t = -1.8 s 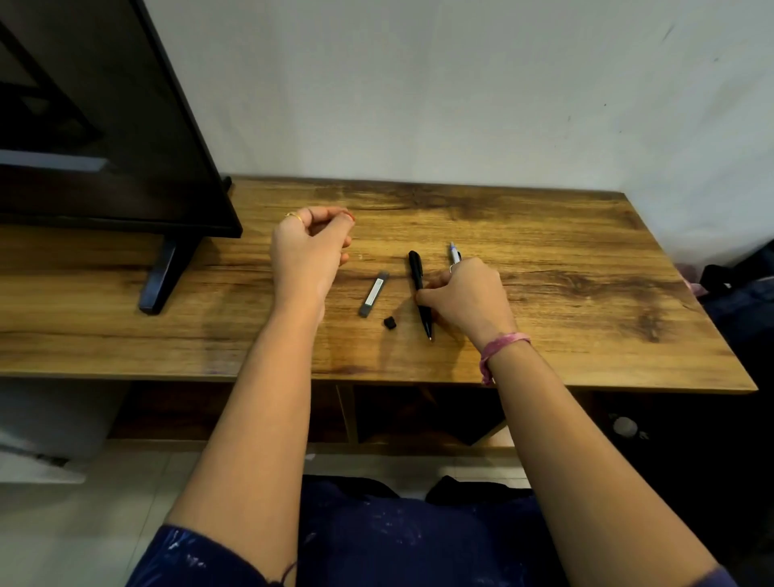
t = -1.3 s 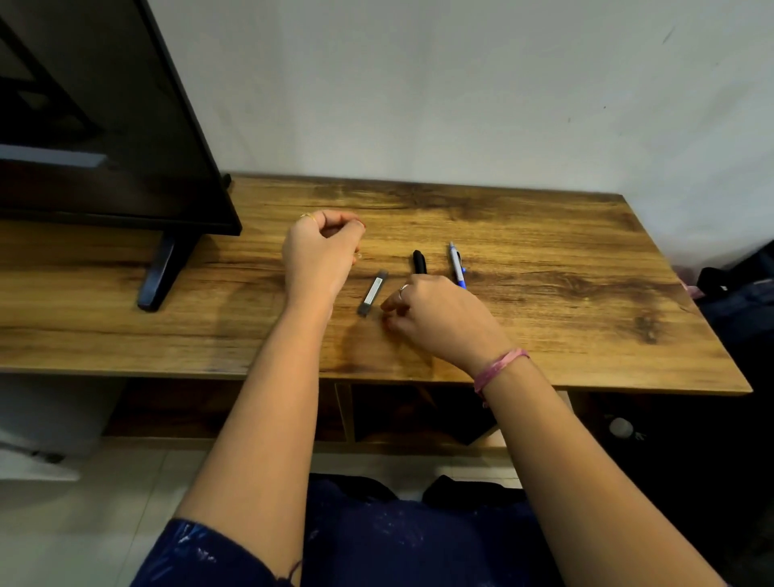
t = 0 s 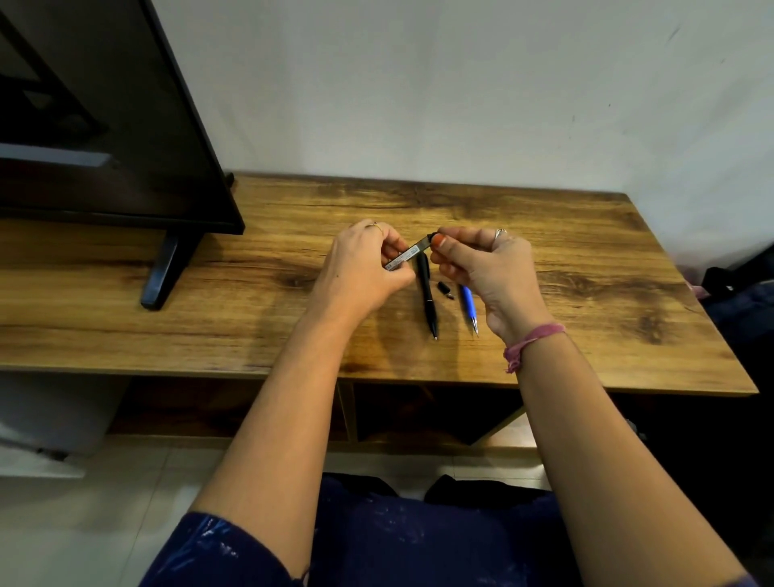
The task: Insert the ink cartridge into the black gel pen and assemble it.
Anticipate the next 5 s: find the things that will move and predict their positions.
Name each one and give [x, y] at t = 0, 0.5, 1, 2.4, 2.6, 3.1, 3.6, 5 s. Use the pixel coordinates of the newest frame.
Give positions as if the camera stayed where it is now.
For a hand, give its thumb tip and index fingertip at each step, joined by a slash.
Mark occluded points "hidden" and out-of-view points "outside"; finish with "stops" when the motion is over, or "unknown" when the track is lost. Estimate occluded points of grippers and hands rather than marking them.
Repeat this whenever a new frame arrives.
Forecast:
black pen: [427, 294] [427, 294] [427, 294] [435, 292] [439, 275] [488, 222] [480, 220] [455, 218]
slim refill case with white label: [409, 254] [404, 257] [400, 256] hidden hidden hidden hidden [391, 312]
small black refill case lid: [433, 237] [431, 244] [411, 239] hidden hidden hidden hidden hidden
left hand: [411, 263]/[410, 248] [407, 263]/[408, 248] [402, 270]/[395, 254] [442, 297]/[422, 300] [443, 286]/[433, 291] [461, 253]/[458, 239] [454, 248]/[451, 230] [435, 245]/[432, 236]
right hand: [437, 242]/[438, 235] [434, 249]/[436, 238] [446, 241]/[440, 229] [468, 262]/[468, 257] [481, 244]/[473, 239] [515, 159]/[507, 150] [511, 162]/[503, 154] [458, 258]/[457, 256]

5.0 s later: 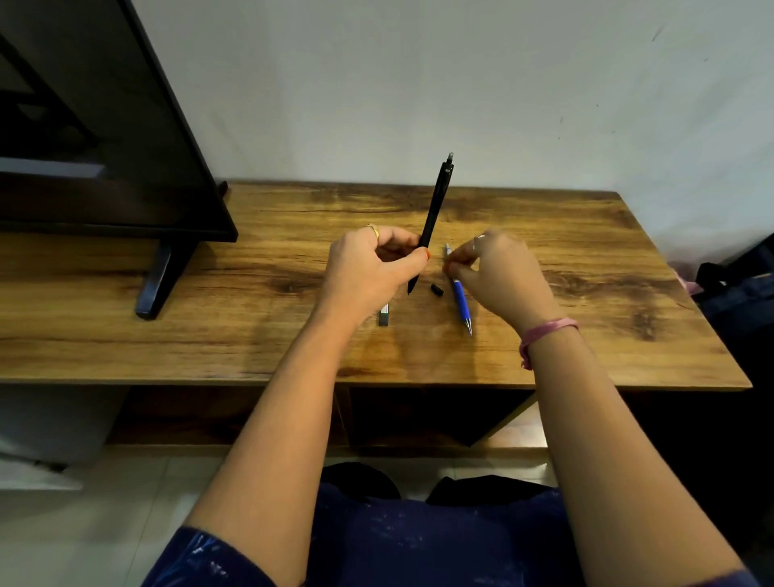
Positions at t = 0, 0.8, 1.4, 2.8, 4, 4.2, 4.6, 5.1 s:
black pen: [431, 223] [440, 227] [445, 231] [437, 234] [508, 183] [519, 191] [507, 204] [496, 206]
black pen push-button cap: [437, 289] [480, 165] [486, 154] [458, 167] [553, 116] [574, 129] [551, 143] [529, 142]
left hand: [426, 248]/[422, 239] [431, 258]/[430, 247] [434, 261]/[436, 248] [432, 263]/[434, 251] [359, 212]/[370, 209] [353, 211]/[364, 208] stops
right hand: [451, 260]/[450, 258] [477, 173]/[477, 170] [482, 162]/[477, 158] [466, 168]/[459, 156] [563, 127]/[492, 169] [585, 125]/[527, 208] [560, 129]/[522, 211] [539, 131]/[511, 213]

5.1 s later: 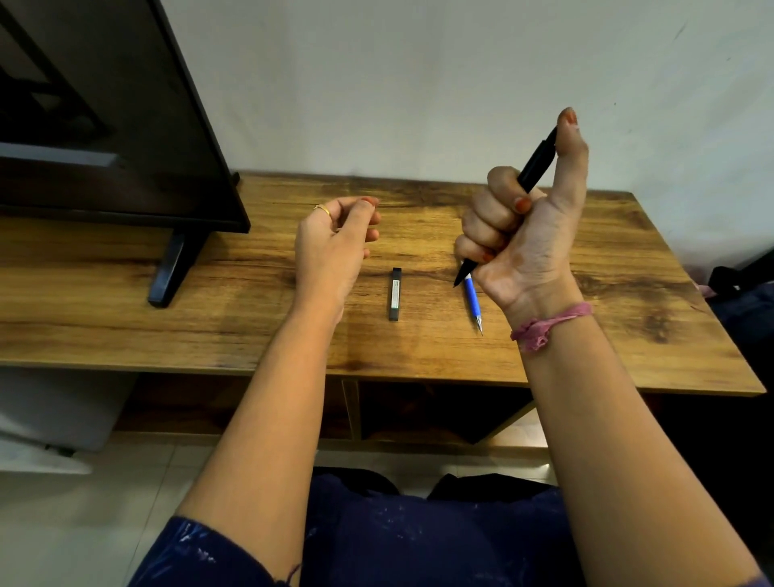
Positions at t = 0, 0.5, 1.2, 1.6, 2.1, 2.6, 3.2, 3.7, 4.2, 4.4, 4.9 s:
black pen: [514, 201] [513, 206] [510, 203] [507, 208] [502, 213] [499, 214] [500, 215] [502, 212] [493, 211] [486, 213] [472, 235]
black pen push-button cap: [554, 134] [557, 144] [549, 138] [546, 143] [540, 147] [534, 151] [537, 155] [541, 148] [529, 144] [520, 151] [470, 177]
right hand: [562, 125]/[530, 209] [564, 134]/[530, 214] [558, 127]/[527, 214] [556, 130]/[526, 215] [540, 139]/[518, 217] [540, 140]/[515, 220] [543, 145]/[517, 220] [549, 138]/[521, 218] [537, 157]/[497, 199] [499, 190]/[497, 204] [463, 229]/[466, 219]

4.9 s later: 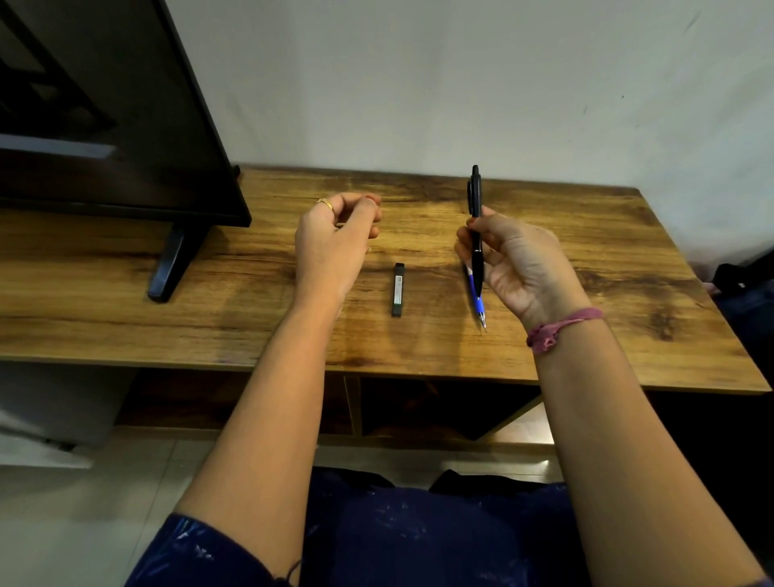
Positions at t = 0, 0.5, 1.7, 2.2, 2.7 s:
black pen: [476, 230] [454, 272] [449, 280] stops
slim refill case with white label: [398, 289] [398, 289] [398, 289] [400, 289] [424, 285]
small black refill case lid: [399, 266] [399, 266] [399, 266] [399, 266] [422, 263]
black pen push-button cap: [475, 171] [448, 224] [444, 237] stops
left hand: [370, 199]/[382, 197] [369, 207]/[380, 206] [375, 229]/[383, 229] [407, 279]/[398, 276] [423, 282]/[423, 274]
right hand: [468, 224]/[470, 214] [444, 262]/[455, 255] [470, 243]/[470, 245] [526, 268]/[525, 269] [521, 274]/[521, 275]

